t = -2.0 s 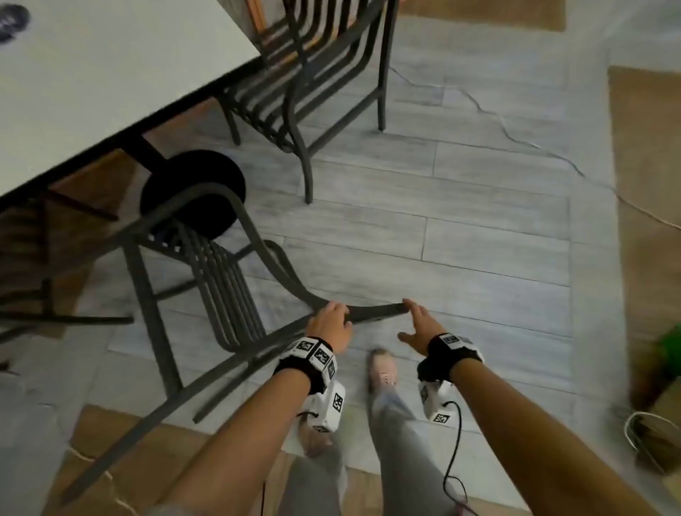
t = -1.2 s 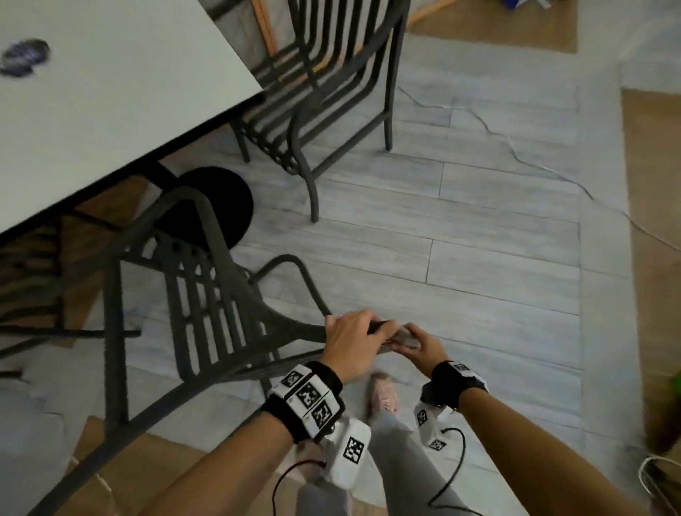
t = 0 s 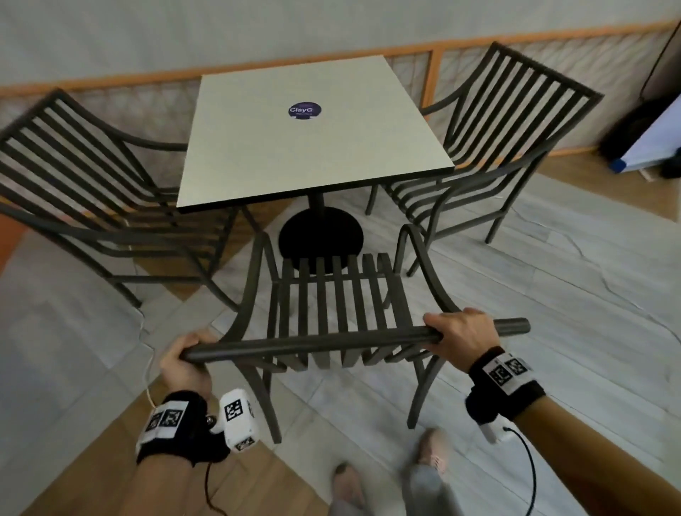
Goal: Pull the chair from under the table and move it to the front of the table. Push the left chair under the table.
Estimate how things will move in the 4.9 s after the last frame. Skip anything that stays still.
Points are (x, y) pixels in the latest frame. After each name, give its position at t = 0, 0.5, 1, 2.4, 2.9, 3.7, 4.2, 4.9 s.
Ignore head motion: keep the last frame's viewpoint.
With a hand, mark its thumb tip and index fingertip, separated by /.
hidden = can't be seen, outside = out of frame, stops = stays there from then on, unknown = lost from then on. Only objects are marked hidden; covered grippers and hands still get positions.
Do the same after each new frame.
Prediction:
dark metal slatted armchair: (340, 319) (332, 311) (325, 263) (328, 269) stops
dark metal slatted armchair: (128, 207) (128, 207) (128, 207) (128, 207) (128, 207) (129, 186) (131, 178) (134, 180)
left hand: (194, 334)/(202, 338) (211, 359)/(209, 368) (228, 296)/(231, 288) (92, 290)/(92, 289) (55, 245)/(67, 244) (93, 228)/(107, 209) (101, 221)/(113, 211) (148, 222)/(149, 226)
right hand: (426, 353)/(438, 338) (420, 358)/(422, 354) (391, 272)/(396, 275) (122, 246)/(126, 246) (121, 241)/(112, 227) (183, 221)/(185, 219) (188, 215)/(190, 214) (160, 218)/(156, 209)

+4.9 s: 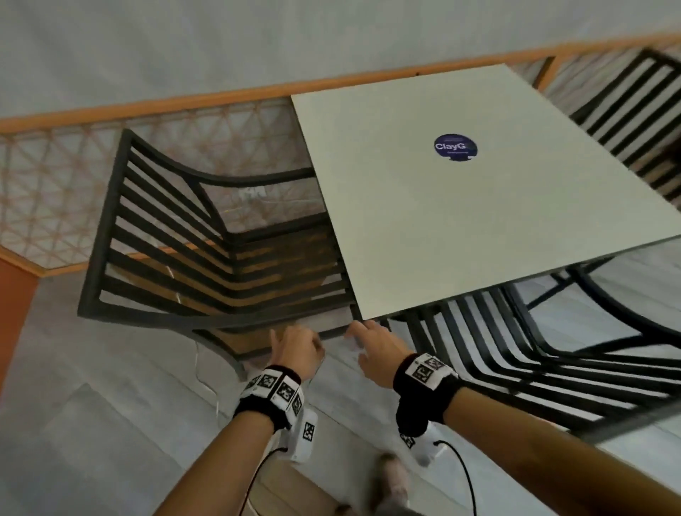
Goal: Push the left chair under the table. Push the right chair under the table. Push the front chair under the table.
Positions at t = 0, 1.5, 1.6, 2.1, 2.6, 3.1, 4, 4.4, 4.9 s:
dark metal slatted armchair: (511, 351) (511, 351) (511, 351) (511, 351) (511, 351) (511, 351) (511, 351) (504, 330) (484, 325)
dark metal slatted armchair: (638, 128) (638, 128) (638, 128) (652, 162) (636, 160) (628, 163) (617, 174) stops
left hand: (324, 346)/(323, 349) outside outside (668, 225)/(659, 226) (632, 222)/(625, 225) (625, 225)/(612, 227) outside outside/(659, 332) (634, 411)/(624, 405)
right hand: (365, 353)/(349, 334) outside outside outside (675, 207)/(662, 199) (670, 213)/(657, 205) outside outside/(678, 331) outside

